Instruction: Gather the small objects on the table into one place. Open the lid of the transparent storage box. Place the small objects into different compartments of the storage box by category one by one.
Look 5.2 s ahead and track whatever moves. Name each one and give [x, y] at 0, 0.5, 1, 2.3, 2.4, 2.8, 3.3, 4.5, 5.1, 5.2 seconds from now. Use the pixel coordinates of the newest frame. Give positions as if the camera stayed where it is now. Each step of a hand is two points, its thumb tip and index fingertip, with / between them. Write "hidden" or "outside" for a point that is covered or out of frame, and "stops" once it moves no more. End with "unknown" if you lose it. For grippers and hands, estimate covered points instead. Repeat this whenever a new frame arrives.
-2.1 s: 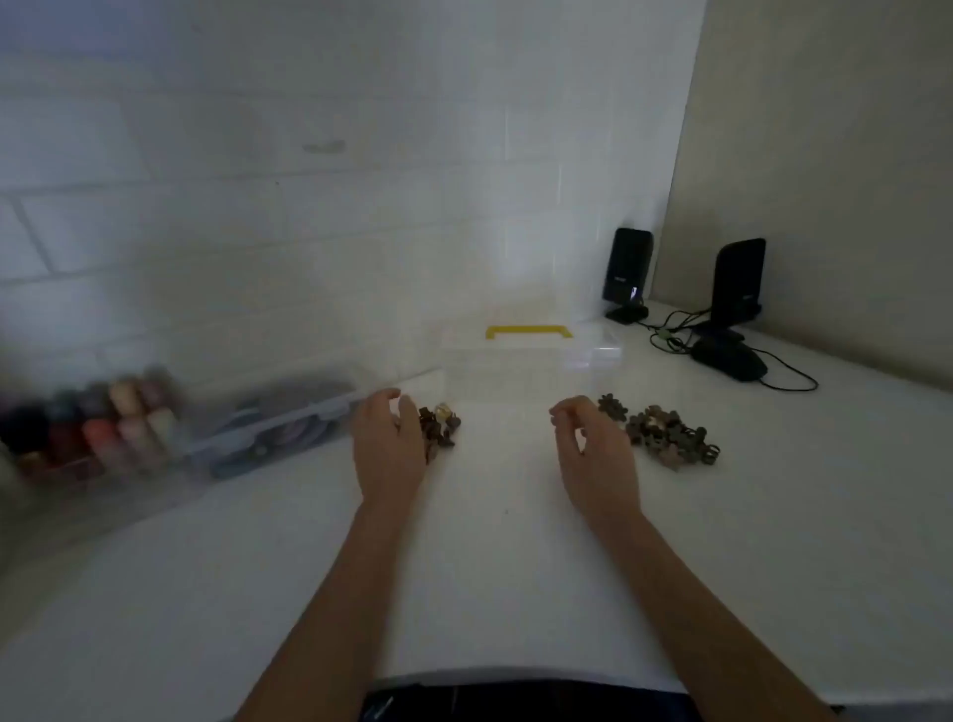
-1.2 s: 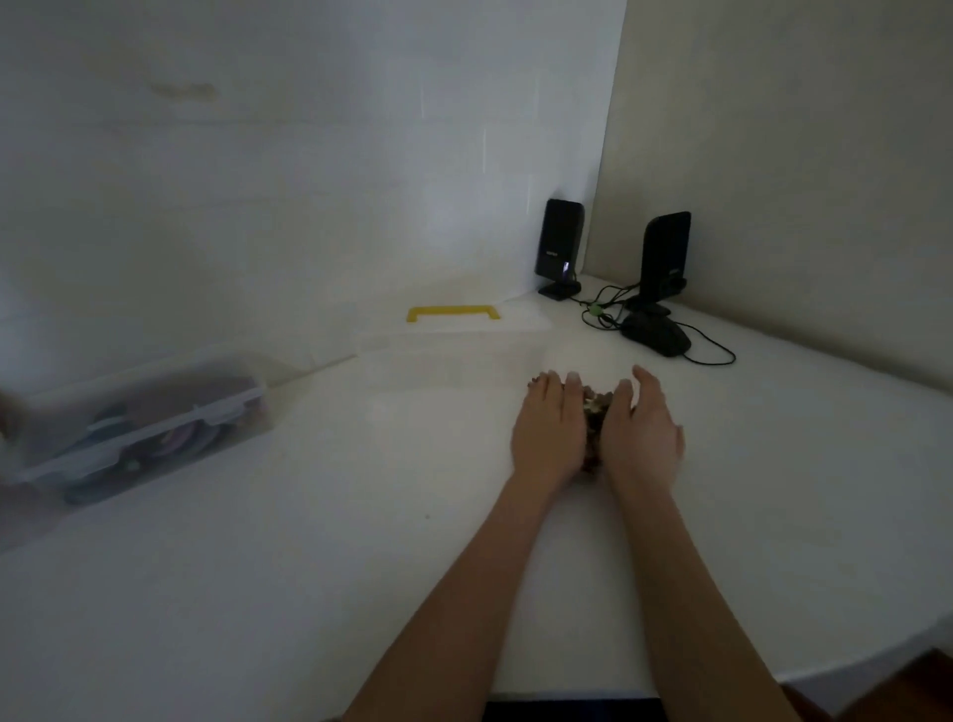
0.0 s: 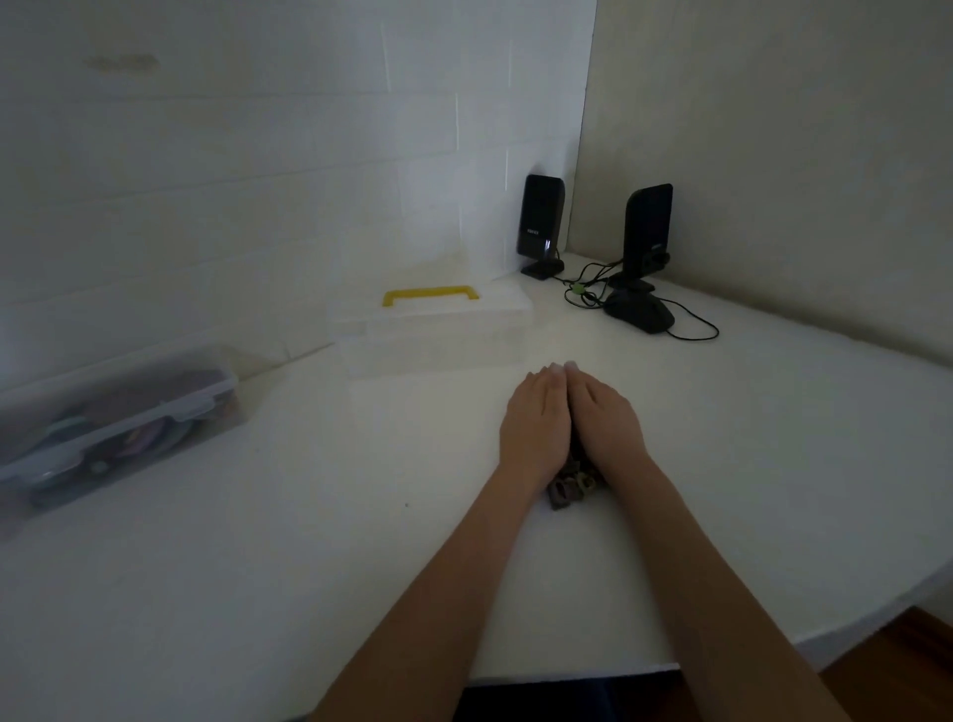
clear storage box with yellow handle: [432, 329] [432, 329] [427, 331] [390, 418] [392, 418] [400, 417] [404, 420] [400, 411] [387, 370] [387, 368]
pile of brown and cream hair clips: [575, 473] [549, 473] stops
small dark brown hair clip: hidden hidden hidden hidden hidden hidden hidden [507, 435] [465, 428] [437, 424]
left hand: [553, 369]/[559, 366] [456, 375]/[462, 350] [358, 355]/[321, 329] [239, 408]/[217, 381] [246, 389]/[224, 357] [284, 373]/[270, 344] [280, 392]/[276, 351] [280, 392]/[292, 387] [268, 364]/[286, 363] [269, 364]/[287, 365]
right hand: [569, 364]/[547, 388] [514, 345]/[506, 322] [515, 310]/[523, 313] [512, 356]/[492, 342] [502, 344]/[482, 329] [466, 357]/[459, 342] [503, 335]/[483, 330] [523, 439]/[525, 413] [492, 431]/[480, 401] [470, 422]/[464, 400]

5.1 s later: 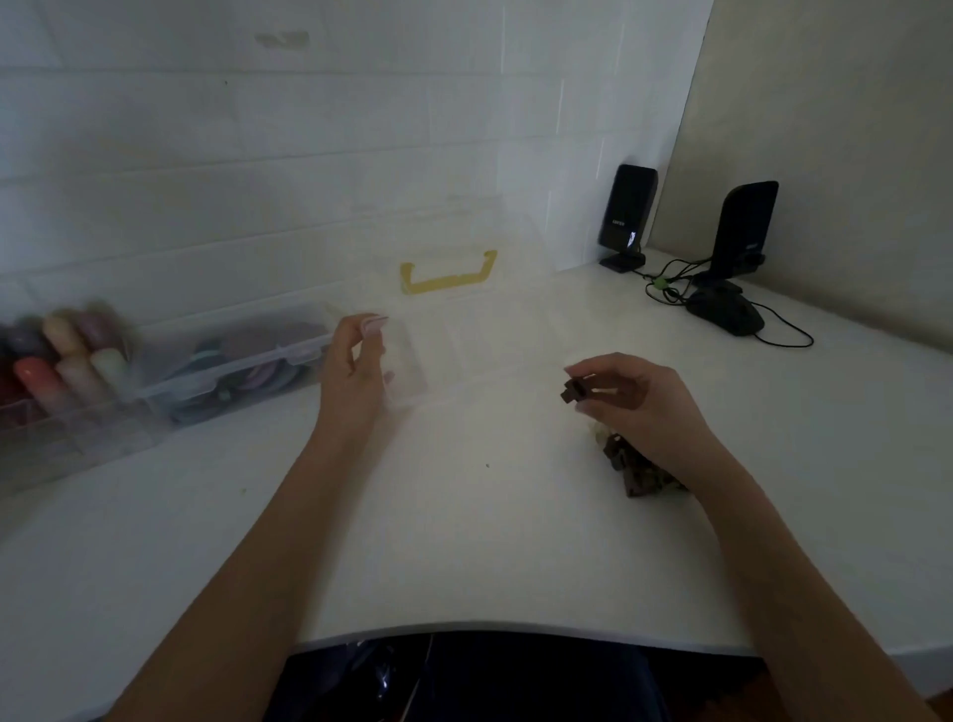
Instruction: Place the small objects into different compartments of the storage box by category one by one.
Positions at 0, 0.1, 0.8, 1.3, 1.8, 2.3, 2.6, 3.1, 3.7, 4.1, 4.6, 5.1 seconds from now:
clear storage box with yellow handle: [476, 339] [477, 338] [487, 331] [497, 327] [513, 327] stops
small dark brown hair clip: [575, 390] [553, 382] [443, 383] stops
cream square hair clip: hidden hidden [603, 385] [603, 385] [603, 385] [607, 373] [591, 374] [575, 365] [454, 384] stops
white hair clip: hidden hidden [605, 406] [605, 406] [605, 406] [605, 406] [605, 406] [605, 406] [605, 406] [605, 406] [590, 391] [550, 371]
left hand: [374, 321]/[391, 322] [376, 322]/[393, 323] [386, 327]/[402, 322] [400, 320]/[414, 316] [421, 319]/[434, 316] [423, 323]/[436, 319] [424, 326]/[437, 320] [428, 327]/[443, 319] [424, 319]/[435, 322] stops
right hand: [575, 407]/[567, 377] [556, 396]/[553, 373] [435, 386]/[430, 378] [628, 369]/[610, 365] [611, 384]/[599, 374] [600, 389]/[599, 357] [582, 393]/[581, 364] [563, 379]/[577, 354] [513, 355]/[500, 345] [629, 396]/[586, 383] [574, 403]/[577, 386] [550, 387]/[557, 364]

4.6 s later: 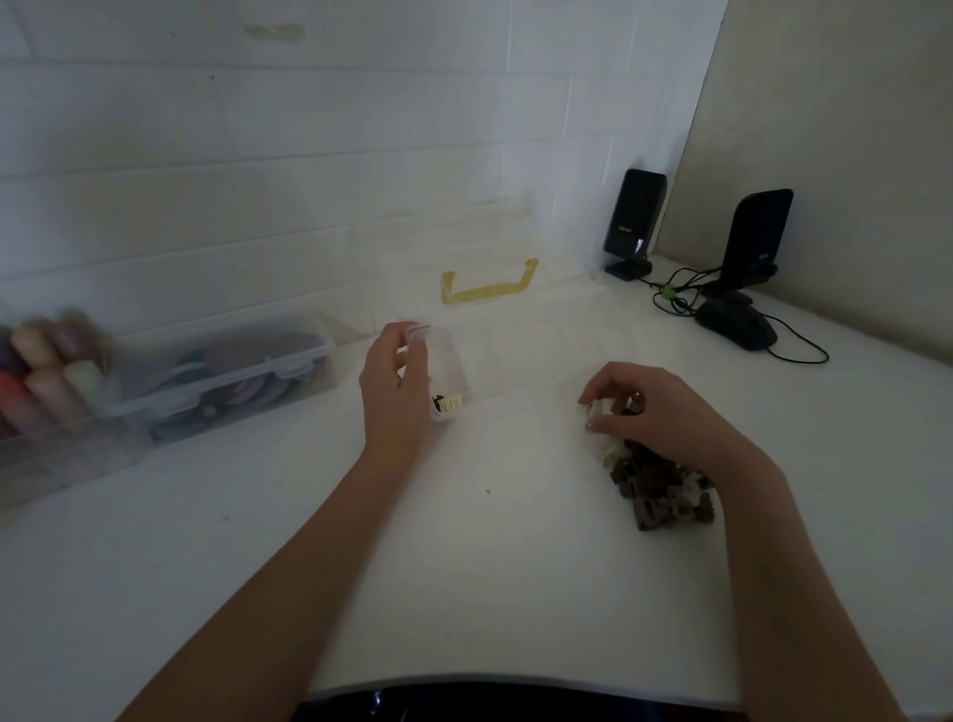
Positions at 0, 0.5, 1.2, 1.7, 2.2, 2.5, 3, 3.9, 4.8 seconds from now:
white hair clip: [599, 412] [557, 391] hidden hidden hidden hidden hidden hidden hidden
cream hair clip: [612, 454] [612, 454] hidden hidden [577, 443] [549, 407] [528, 383] [482, 403] [482, 403]
gray-brown flower hair clip: hidden hidden hidden hidden hidden hidden hidden [615, 393] [561, 395]
right hand: [580, 424]/[584, 406] [556, 408]/[564, 383] [552, 380]/[548, 379] [596, 458]/[585, 443] [567, 450]/[570, 432] [537, 417]/[543, 396] [524, 390]/[526, 373] [639, 368]/[631, 349] [569, 388]/[554, 396]

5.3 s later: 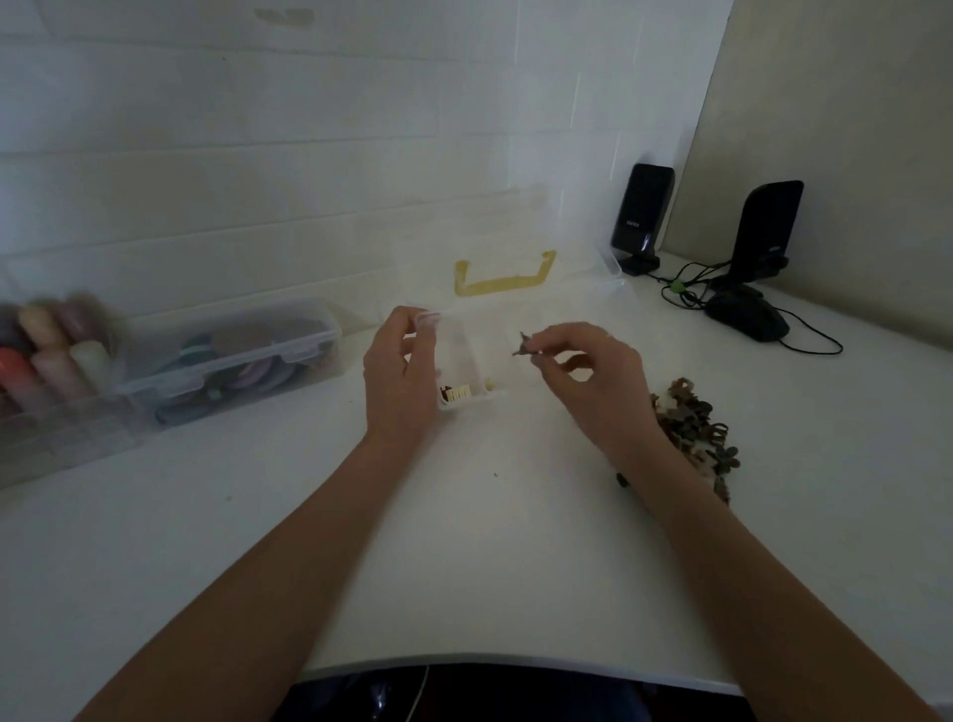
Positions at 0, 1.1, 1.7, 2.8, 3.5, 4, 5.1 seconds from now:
clear storage box with yellow handle: [527, 336] [537, 339] [537, 335] [548, 338] [549, 340] [543, 341] [522, 329]
pile of brown and cream hair clips: [692, 439] [692, 439] [692, 439] [692, 439] [692, 439] [692, 439] [666, 452]
brown square hair clip: hidden [591, 408] [528, 358] [494, 345] [475, 366] [450, 363] [450, 363]
left hand: [426, 315]/[440, 325] [433, 316]/[452, 322] [436, 320]/[454, 317] [439, 318]/[456, 317] [441, 321]/[457, 319] [437, 318]/[459, 318] [426, 311]/[441, 320]
right hand: [538, 357]/[527, 344] [583, 412]/[575, 394] [525, 381]/[525, 354] [488, 369]/[494, 348] [471, 388]/[470, 358] [546, 332]/[541, 330] [695, 357]/[647, 372]

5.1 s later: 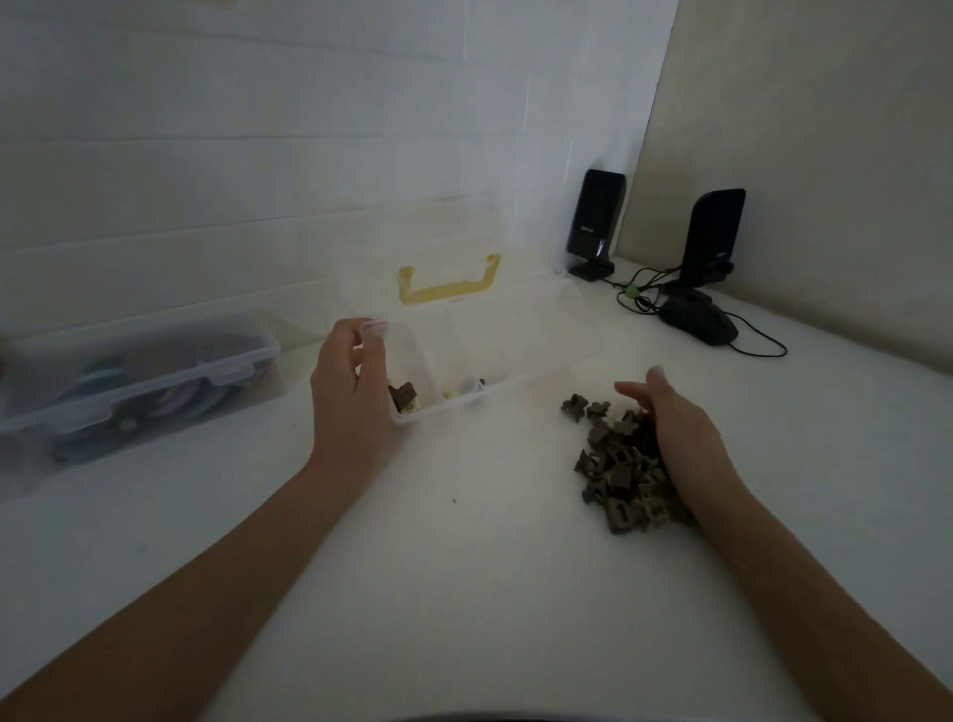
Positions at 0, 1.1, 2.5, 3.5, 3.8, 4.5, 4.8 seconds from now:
pile of brown and cream hair clips: [631, 469] [581, 473] stops
cream flower hair clip: hidden hidden [550, 409] [465, 376] stops
brown flower hair clip: hidden hidden hidden [552, 396] [552, 396] [539, 395] [510, 363]
right hand: [654, 366]/[607, 382] [563, 417]/[539, 392] [548, 419]/[558, 408] [616, 362]/[584, 388] [571, 384]/[553, 376] [536, 393]/[521, 388] [500, 374]/[528, 370]

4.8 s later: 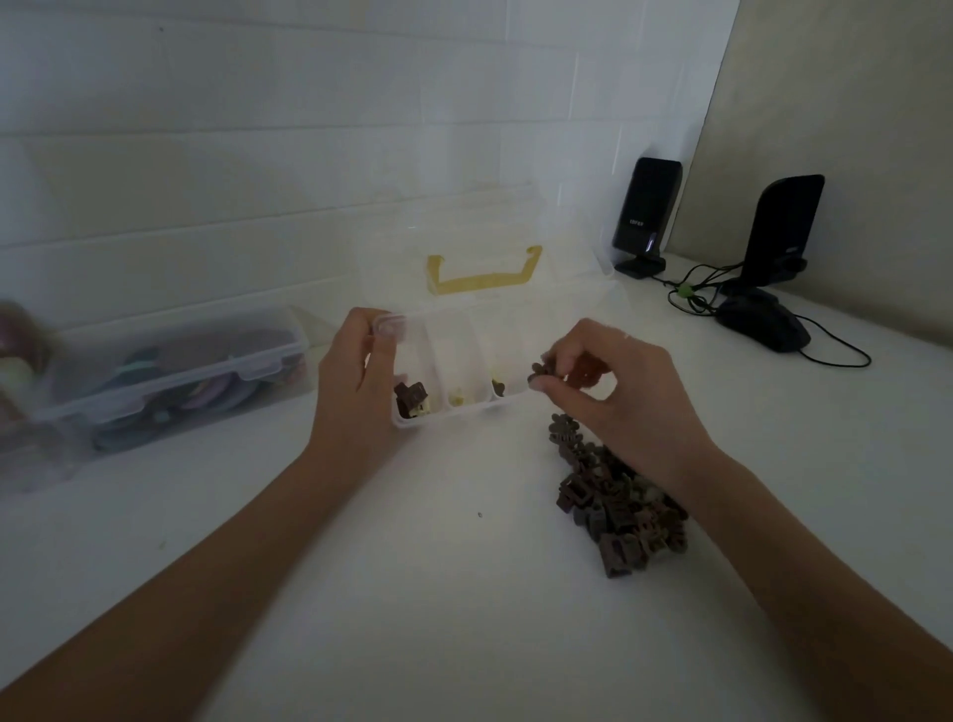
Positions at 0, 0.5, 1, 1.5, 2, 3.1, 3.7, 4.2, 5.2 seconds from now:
clear storage box with yellow handle: [509, 348] [517, 353] [499, 342] [500, 342] [500, 343] [515, 352] [516, 353] [522, 354] [534, 357]
brown flower hair clip: [543, 369] [498, 382] [498, 382] [498, 382] [498, 382] [498, 382] [498, 382] [498, 382] hidden
gray flower hair clip: [563, 429] [563, 429] [560, 434] [539, 406] [530, 395] [513, 376] [513, 376] [513, 376] hidden
brown flower hair clip: hidden hidden hidden [560, 445] [560, 445] [560, 445] [548, 444] [532, 448] [524, 377]
right hand: [534, 379]/[565, 376] [614, 372]/[569, 390] [571, 414]/[531, 404] [548, 418]/[520, 392] [538, 407]/[528, 390] [599, 375]/[564, 393] [536, 450]/[513, 447] [528, 445]/[507, 444] [510, 431]/[479, 361]

